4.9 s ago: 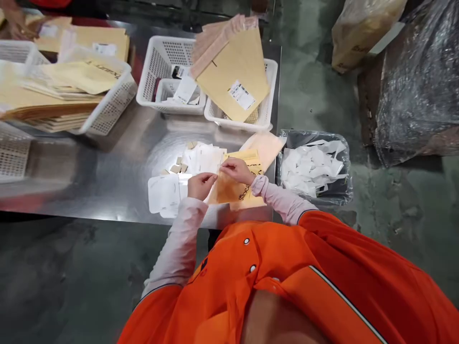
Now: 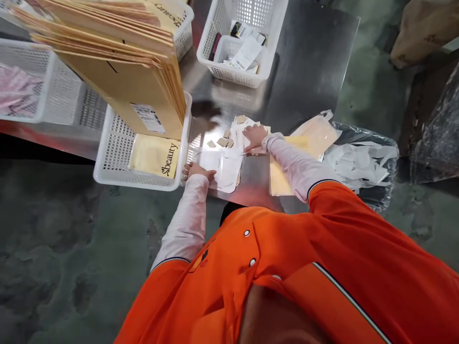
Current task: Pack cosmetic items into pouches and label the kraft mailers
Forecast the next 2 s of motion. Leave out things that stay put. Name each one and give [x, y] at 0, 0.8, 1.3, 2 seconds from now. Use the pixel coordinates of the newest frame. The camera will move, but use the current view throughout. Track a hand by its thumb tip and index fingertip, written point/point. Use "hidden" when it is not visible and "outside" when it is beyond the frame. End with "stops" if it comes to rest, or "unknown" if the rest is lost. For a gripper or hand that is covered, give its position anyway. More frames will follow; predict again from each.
left hand: [215, 175]/[195, 161] [231, 139]/[236, 136] [228, 127]/[232, 124] [218, 181]/[202, 166]
right hand: [245, 152]/[244, 132] [253, 145]/[253, 139] unknown

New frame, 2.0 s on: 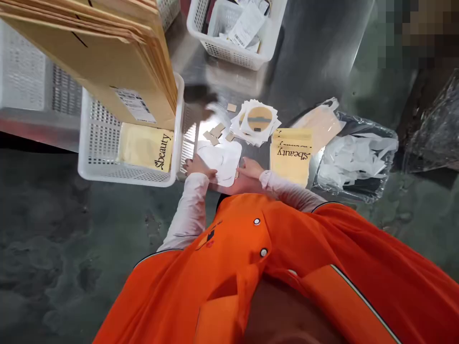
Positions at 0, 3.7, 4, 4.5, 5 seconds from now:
yellow beauty pouch: [290, 164] [290, 164] [290, 164] [284, 155] [279, 168]
stack of white cards: [221, 161] [247, 167] stops
clear packet with tan patches and white card: [259, 118] [264, 164] [263, 162] [265, 161] [255, 182]
left hand: [216, 173]/[198, 157] [264, 189]/[256, 163] [265, 178]/[258, 159] [262, 172]/[257, 156] [254, 194]/[247, 183]
right hand: [238, 168]/[241, 163] [263, 169]/[262, 159] [274, 180]/[273, 175] [268, 180]/[267, 179] [265, 189]/[260, 188]

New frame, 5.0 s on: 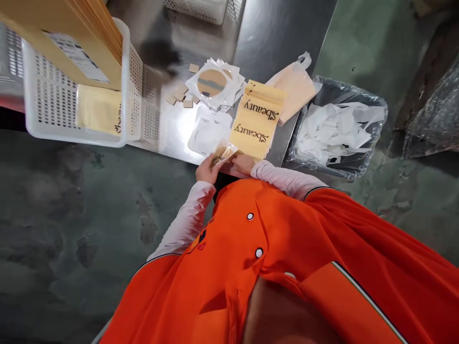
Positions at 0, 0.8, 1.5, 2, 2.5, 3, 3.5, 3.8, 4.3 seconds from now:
yellow beauty pouch: [250, 140] [252, 147] [249, 141] [231, 150] [220, 160] [198, 144] [87, 112] [98, 111] [98, 111]
clear packet with tan patches and white card: [224, 154] [228, 166] [228, 167] [219, 168] hidden hidden hidden hidden hidden
clear packet with tan patches and white card: [212, 82] [212, 82] [212, 82] [212, 82] [212, 82] [212, 82] [212, 82] [211, 82] [201, 74]
left hand: [220, 165]/[214, 154] [220, 176]/[222, 170] [229, 172]/[225, 164] [213, 159]/[210, 154] [210, 142]/[210, 139] [185, 144]/[185, 144] [118, 92]/[119, 89] [213, 97]/[210, 86] [213, 107]/[215, 101]
right hand: [235, 162]/[231, 161] [238, 163]/[240, 167] [231, 157]/[233, 161] [219, 158]/[220, 162] [206, 134]/[207, 135] [182, 108]/[190, 113] [213, 143]/[224, 124] [218, 137]/[226, 130] [235, 119]/[232, 123]

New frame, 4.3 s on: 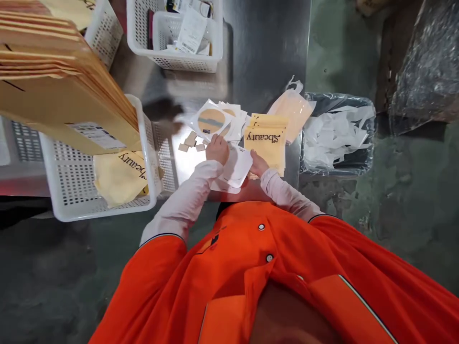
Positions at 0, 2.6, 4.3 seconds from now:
clear packet with tan patches and white card: [211, 120] [244, 174] [248, 170]
left hand: [225, 144]/[224, 138] [246, 187]/[228, 168] [245, 173]/[246, 171]

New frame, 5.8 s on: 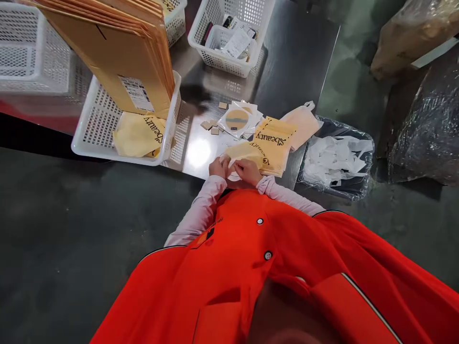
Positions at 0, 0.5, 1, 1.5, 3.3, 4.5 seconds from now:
yellow beauty pouch: [248, 156] [237, 157] [237, 164] [217, 150] [137, 134] [137, 134]
clear packet with tan patches and white card: [237, 118] [237, 118] [237, 118] [237, 118] [235, 152] [237, 163]
right hand: [233, 165]/[233, 169] [227, 170]/[225, 173] [222, 146]/[222, 145] [222, 128]/[223, 133] [241, 142]/[243, 142] unknown

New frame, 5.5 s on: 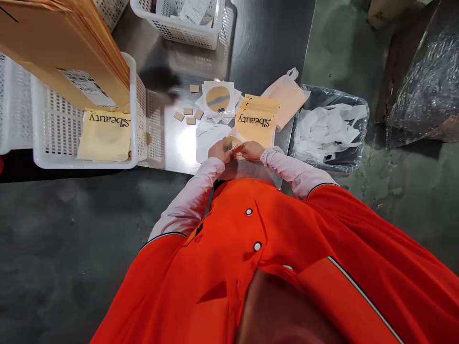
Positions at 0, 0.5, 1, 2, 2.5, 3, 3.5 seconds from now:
yellow beauty pouch: [255, 126] [252, 130] [254, 129] [233, 122] [218, 158] [210, 156] [102, 136]
clear packet with tan patches and white card: [232, 144] [236, 143] [232, 146] [222, 152] hidden hidden hidden

